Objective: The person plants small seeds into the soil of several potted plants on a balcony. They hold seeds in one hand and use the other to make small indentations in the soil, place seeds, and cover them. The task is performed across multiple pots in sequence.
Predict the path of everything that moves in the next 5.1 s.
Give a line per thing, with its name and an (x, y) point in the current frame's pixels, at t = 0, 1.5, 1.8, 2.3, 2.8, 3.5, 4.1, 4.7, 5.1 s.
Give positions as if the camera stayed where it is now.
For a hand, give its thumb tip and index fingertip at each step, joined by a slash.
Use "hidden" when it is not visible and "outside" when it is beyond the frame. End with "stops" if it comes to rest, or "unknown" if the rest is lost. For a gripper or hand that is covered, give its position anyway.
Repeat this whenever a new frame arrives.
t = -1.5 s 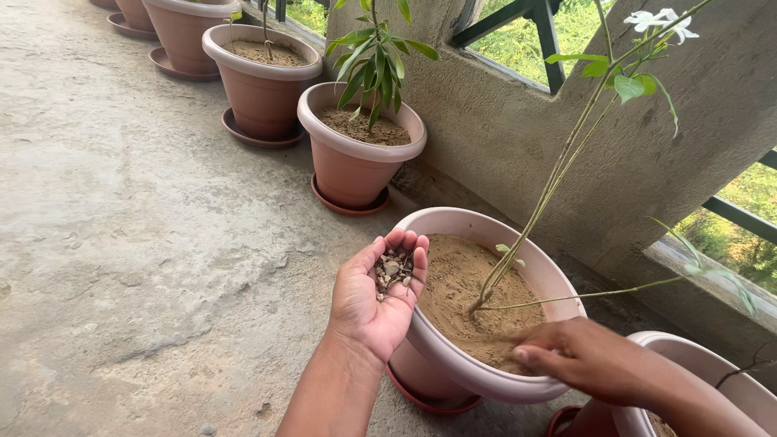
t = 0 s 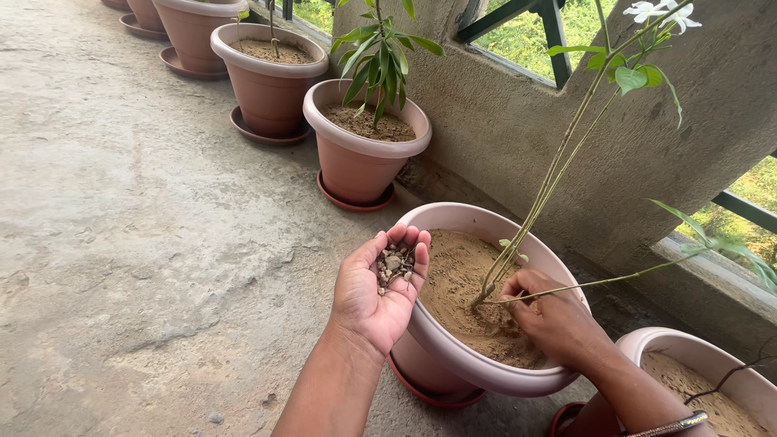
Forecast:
handful of small pebble-like seeds: (395, 265) (557, 362) (595, 360) (610, 338) (587, 352) (579, 353) (575, 354) stops
left hand: (384, 234)/(402, 232) (553, 324)/(571, 322) (592, 317)/(614, 319) (599, 302)/(626, 299) (585, 318)/(608, 320) (576, 319)/(597, 323) (574, 324)/(590, 325) (571, 322)/(587, 326) (568, 319)/(586, 324)
right hand: (502, 300)/(508, 300) outside/(637, 402) outside/(608, 436) outside outside outside outside outside outside

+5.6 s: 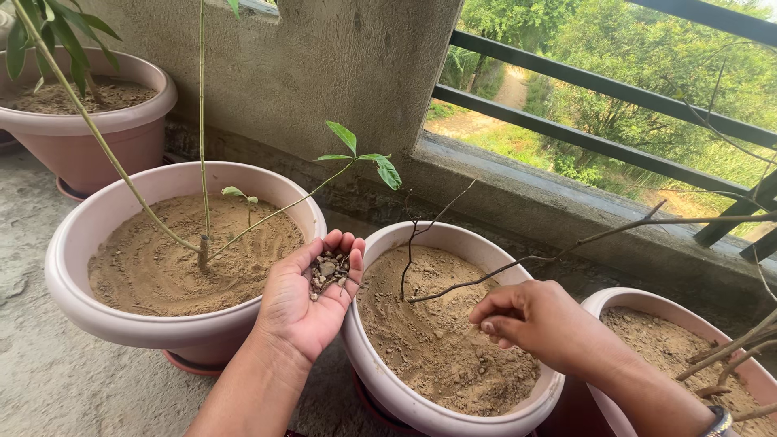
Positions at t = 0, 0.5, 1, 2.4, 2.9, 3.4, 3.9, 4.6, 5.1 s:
handful of small pebble-like seeds: (329, 272) (327, 271) (328, 272) (370, 280) (418, 323) (351, 279) (356, 280) (361, 280) (325, 273)
left hand: (320, 239)/(337, 239) (319, 241)/(335, 239) (320, 240)/(336, 240) (360, 251)/(377, 248) (413, 291)/(429, 290) (334, 252)/(352, 246) (343, 249)/(359, 246) (347, 250)/(361, 244) (312, 242)/(327, 238)
right hand: (487, 324)/(474, 324) (486, 350)/(479, 348) (486, 345)/(479, 325) (473, 330)/(475, 319) (517, 320)/(502, 308) (509, 343)/(512, 335) (483, 342)/(475, 328) (491, 399)/(505, 407) (524, 321)/(496, 296)

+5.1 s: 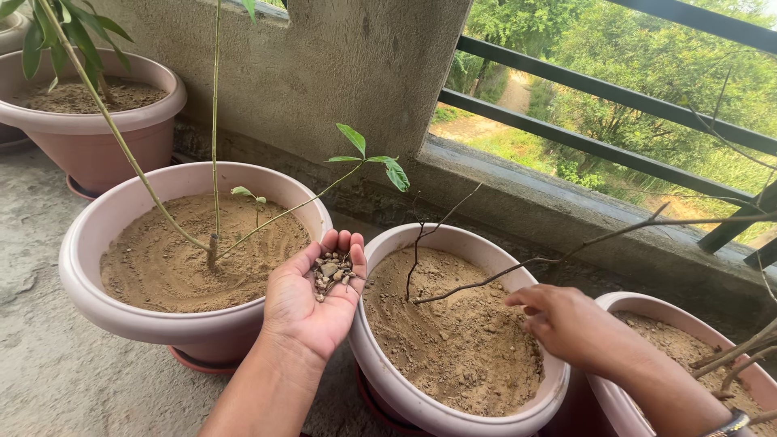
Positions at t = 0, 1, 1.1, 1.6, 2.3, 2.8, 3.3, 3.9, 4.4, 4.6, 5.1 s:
right hand: (528, 322)/(500, 298) (499, 328)/(503, 327) (503, 330)/(510, 331) (502, 352)/(512, 350) (509, 351)/(517, 343) (566, 273)/(546, 238) (525, 298)/(499, 293) (507, 331)/(506, 333) (511, 324)/(505, 314) (510, 344)/(510, 335) (511, 356)/(513, 342)

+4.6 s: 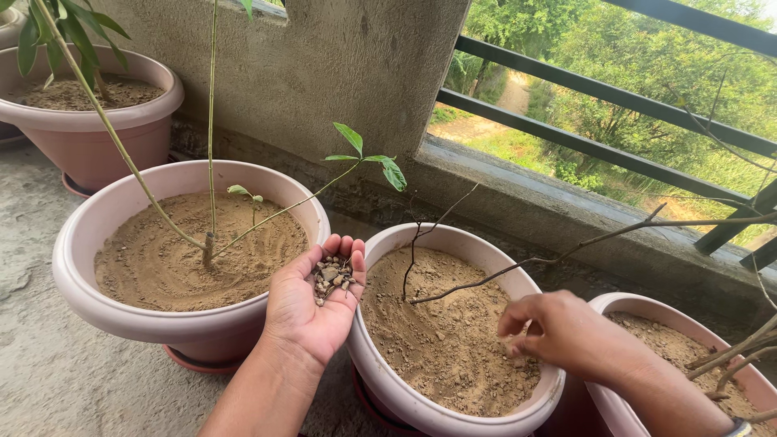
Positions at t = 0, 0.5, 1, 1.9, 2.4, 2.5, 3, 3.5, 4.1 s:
handful of small pebble-like seeds: (331, 277) (335, 276) (334, 276) (332, 276) (416, 310) (435, 320) (398, 297) (363, 282) (352, 279)
left hand: (319, 246)/(338, 243) (321, 245)/(340, 242) (321, 245)/(340, 241) (321, 245)/(338, 242) (405, 278)/(421, 275) (426, 283)/(442, 282) (387, 265)/(403, 261) (351, 250)/(368, 246) (339, 247)/(357, 241)
right hand: (509, 347)/(509, 338) (510, 359)/(513, 345) (508, 336)/(502, 334) (534, 359)/(528, 353) (480, 319)/(474, 303) (474, 312)/(469, 297) (490, 363)/(484, 373) (518, 326)/(501, 300) (523, 304)/(496, 292)

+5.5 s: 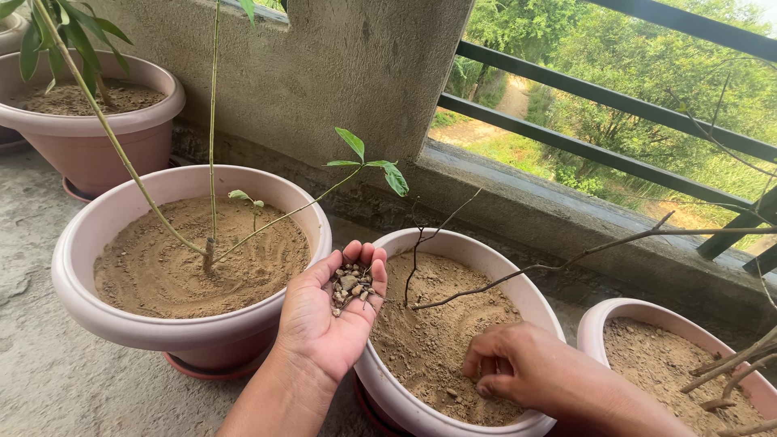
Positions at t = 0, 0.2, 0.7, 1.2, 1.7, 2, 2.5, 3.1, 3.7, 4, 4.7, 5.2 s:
handful of small pebble-like seeds: (351, 285) (350, 286) (352, 286) (408, 321) (388, 307) (351, 288) stops
left hand: (338, 254)/(356, 249) (338, 256)/(355, 250) (338, 256)/(355, 250) (398, 288)/(414, 286) (380, 275)/(395, 269) (339, 257)/(355, 250) stops
right hand: (484, 389)/(468, 373) (494, 345)/(488, 333) (501, 388)/(490, 382) (466, 322)/(467, 303) (470, 403)/(467, 412) (498, 317)/(478, 300) (502, 386)/(495, 348) (456, 379)/(447, 375) (486, 346)/(485, 343) (507, 397)/(511, 365) (503, 347)/(487, 331) (507, 339)/(511, 334)

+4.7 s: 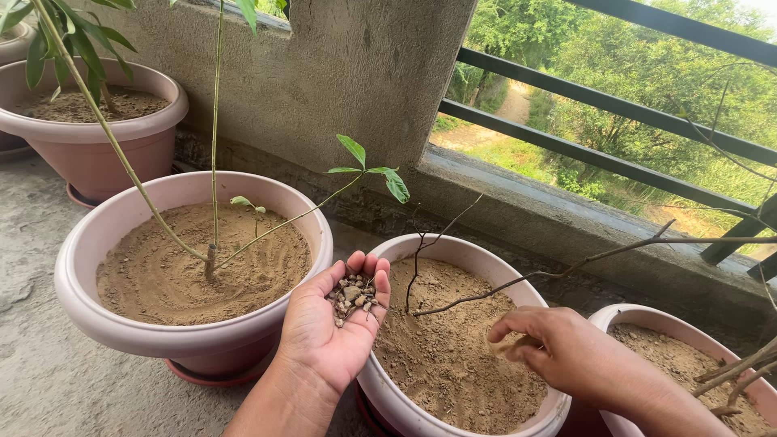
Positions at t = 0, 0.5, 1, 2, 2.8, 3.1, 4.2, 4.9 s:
handful of small pebble-like seeds: (352, 296) (350, 294) (350, 295) (347, 292) (415, 336) (419, 337) (339, 284) (339, 289)
left hand: (342, 266)/(358, 260) (340, 265)/(356, 258) (340, 266)/(357, 260) (336, 262)/(352, 255) (407, 300)/(425, 300) (410, 301)/(428, 299) (326, 251)/(343, 248) (328, 258)/(345, 254)
right hand: (505, 354)/(488, 337) (508, 345)/(512, 341) (481, 362)/(491, 333) (489, 367)/(489, 358) (484, 317)/(485, 319) (484, 339)/(486, 338) (467, 306)/(464, 305) (470, 302)/(445, 277)

